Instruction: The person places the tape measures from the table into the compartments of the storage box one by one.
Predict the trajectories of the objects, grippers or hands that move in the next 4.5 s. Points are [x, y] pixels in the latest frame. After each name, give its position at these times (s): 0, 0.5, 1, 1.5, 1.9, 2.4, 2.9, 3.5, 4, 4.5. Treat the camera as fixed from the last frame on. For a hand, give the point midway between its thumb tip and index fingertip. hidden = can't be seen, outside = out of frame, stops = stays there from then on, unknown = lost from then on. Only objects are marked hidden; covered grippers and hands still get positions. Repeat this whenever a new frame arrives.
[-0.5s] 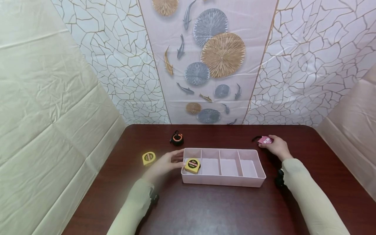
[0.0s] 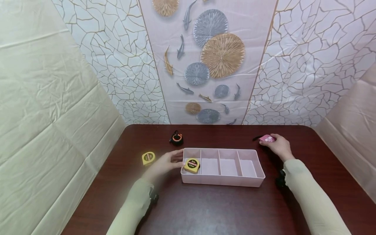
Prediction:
pink tape measure: [267, 139] [271, 136] [271, 130] [273, 120] [277, 112] [280, 98] [282, 90] [274, 88] [262, 84] [254, 84]
right hand: [269, 137] [272, 134] [272, 128] [273, 118] [277, 109] [280, 96] [282, 87] [274, 86] [261, 83] [252, 83]

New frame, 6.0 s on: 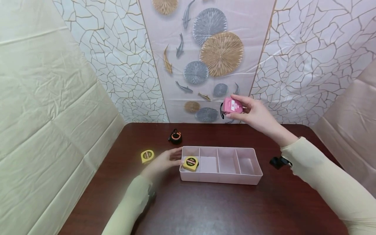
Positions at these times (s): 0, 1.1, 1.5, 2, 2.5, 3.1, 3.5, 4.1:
pink tape measure: [233, 106] [221, 129] [218, 136] [214, 144] [212, 148] [212, 151] [211, 153] [210, 155]
right hand: [232, 105] [221, 128] [218, 136] [214, 143] [213, 148] [212, 150] [211, 152] [210, 154]

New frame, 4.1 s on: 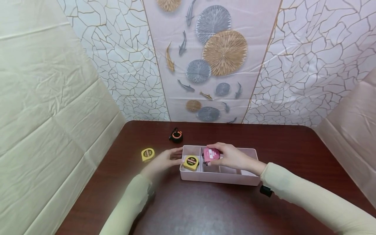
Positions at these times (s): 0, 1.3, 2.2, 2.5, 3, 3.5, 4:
pink tape measure: [211, 155] [210, 158] [210, 159] [208, 164] stops
right hand: [211, 154] [209, 158] [209, 158] [211, 158] [214, 152] [222, 145] [232, 141]

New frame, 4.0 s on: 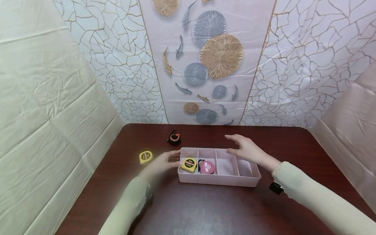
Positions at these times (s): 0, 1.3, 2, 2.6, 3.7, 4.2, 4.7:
right hand: [229, 142] [243, 144] [253, 150] [252, 155] stops

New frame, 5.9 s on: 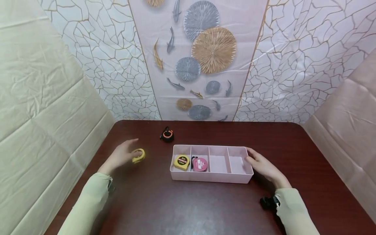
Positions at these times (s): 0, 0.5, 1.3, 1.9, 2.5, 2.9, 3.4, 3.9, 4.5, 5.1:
yellow tape measure: [139, 155] [139, 155] [139, 154] [139, 154] [139, 152] [140, 149] [137, 138] [129, 125] [118, 108] [111, 99]
left hand: [144, 145] [142, 149] [143, 155] [144, 155] [144, 154] [145, 150] [142, 140] [135, 127] [123, 110] [118, 101]

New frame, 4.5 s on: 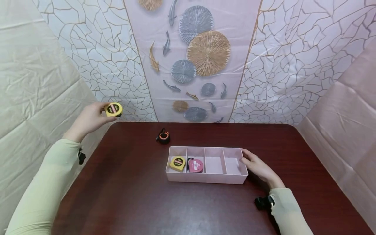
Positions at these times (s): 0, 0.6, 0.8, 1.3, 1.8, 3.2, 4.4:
yellow tape measure: [114, 110] [107, 100] [112, 98] [129, 91] [150, 83] [211, 76] [223, 107]
left hand: [119, 112] [114, 102] [119, 101] [134, 93] [154, 85] [214, 78] [225, 108]

